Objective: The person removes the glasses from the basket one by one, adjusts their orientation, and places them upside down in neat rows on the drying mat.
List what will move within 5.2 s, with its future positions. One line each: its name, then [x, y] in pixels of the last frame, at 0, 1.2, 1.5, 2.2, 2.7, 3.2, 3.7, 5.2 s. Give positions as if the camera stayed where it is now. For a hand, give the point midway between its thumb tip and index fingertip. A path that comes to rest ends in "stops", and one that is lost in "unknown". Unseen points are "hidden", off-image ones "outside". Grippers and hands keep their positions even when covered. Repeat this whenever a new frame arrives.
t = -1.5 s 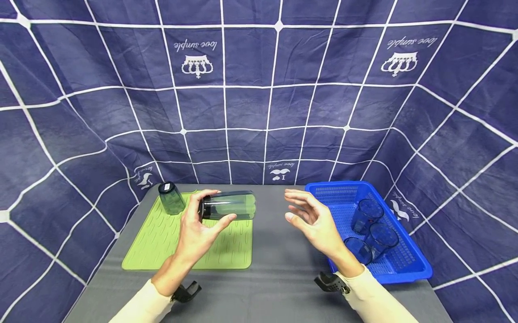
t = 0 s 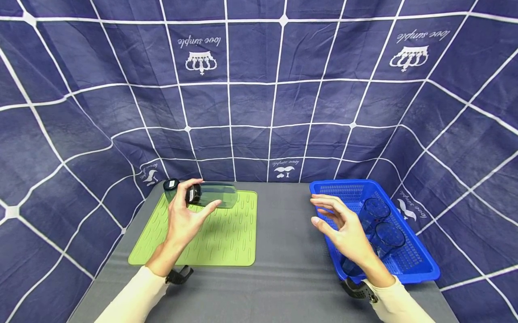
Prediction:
right hand: [311, 213] [345, 203] [352, 198] [365, 192] [366, 192] [369, 194] [368, 198] [366, 211]

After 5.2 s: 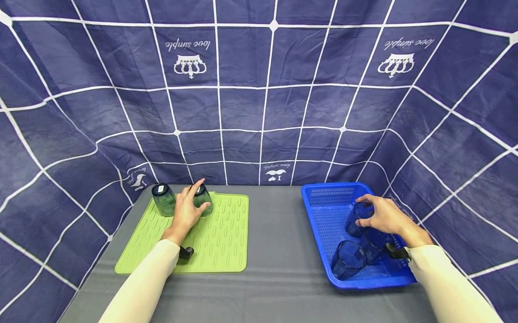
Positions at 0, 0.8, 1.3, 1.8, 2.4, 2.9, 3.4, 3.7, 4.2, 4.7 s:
translucent blue-gray glass: [359, 219] [351, 207] [344, 197] [332, 189] [322, 189] [314, 193] [303, 198] [294, 201] [282, 203] [270, 209]
left hand: [200, 193] [200, 191] [198, 191] [197, 192] [197, 189] [206, 189] [222, 197] [230, 200] [238, 202] [246, 206]
right hand: [356, 215] [349, 202] [343, 193] [332, 186] [322, 184] [315, 187] [309, 194] [303, 196] [294, 199] [286, 204]

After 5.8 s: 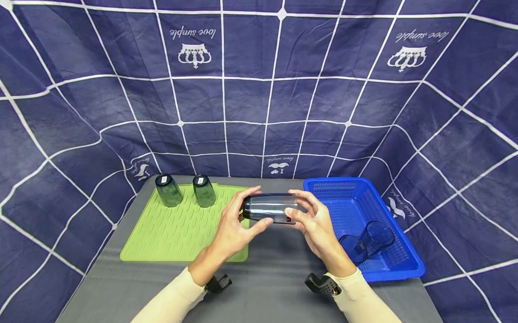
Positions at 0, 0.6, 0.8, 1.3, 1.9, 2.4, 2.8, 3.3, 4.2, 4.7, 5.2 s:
translucent blue-gray glass: [270, 207] [270, 208] [269, 207] [271, 208] [264, 207] [257, 206] [255, 205] [246, 199] [238, 194] [238, 191] [238, 188]
left hand: [263, 206] [263, 204] [261, 203] [263, 205] [255, 204] [247, 202] [244, 201] [237, 194] [232, 188] [233, 186] [234, 180]
right hand: [286, 203] [285, 204] [284, 203] [287, 206] [278, 205] [279, 207] [289, 211] [299, 210] [314, 219] [323, 226] [329, 231]

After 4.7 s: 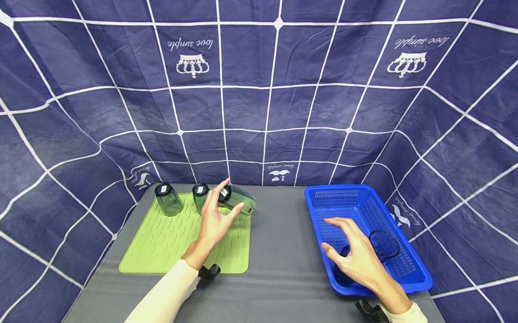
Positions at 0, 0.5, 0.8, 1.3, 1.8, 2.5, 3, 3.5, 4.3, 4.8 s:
left hand: [232, 194] [233, 188] [233, 189] [235, 191] [236, 191] stops
right hand: [323, 236] [330, 241] [334, 244] [336, 253] [337, 260] [339, 264] stops

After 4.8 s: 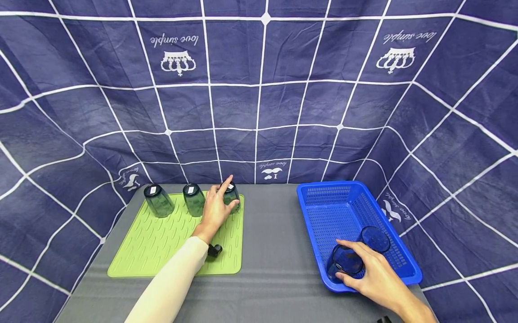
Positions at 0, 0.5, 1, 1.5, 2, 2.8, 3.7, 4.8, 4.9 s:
translucent blue-gray glass: [345, 263] [345, 263] [343, 259] [344, 254] [345, 249] [346, 240] [343, 231] [334, 225] [333, 224]
right hand: [335, 262] [335, 262] [334, 258] [336, 253] [338, 248] [341, 238] [340, 231] [336, 225] [335, 224]

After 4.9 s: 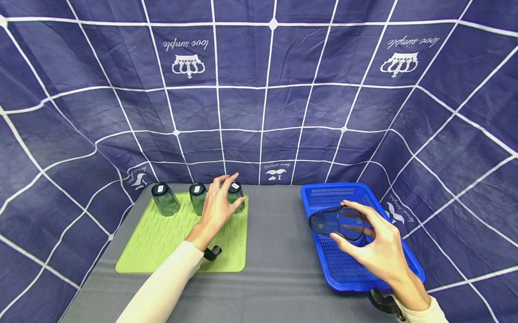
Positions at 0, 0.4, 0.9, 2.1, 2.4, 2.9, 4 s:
translucent blue-gray glass: [337, 223] [331, 222] [321, 223] [300, 220] [297, 219] [288, 219] [275, 214]
left hand: [237, 187] [242, 189] [246, 191] [263, 205] [266, 208] [268, 213] [270, 215]
right hand: [339, 223] [335, 222] [325, 223] [312, 219] [309, 218] [303, 216] [291, 211]

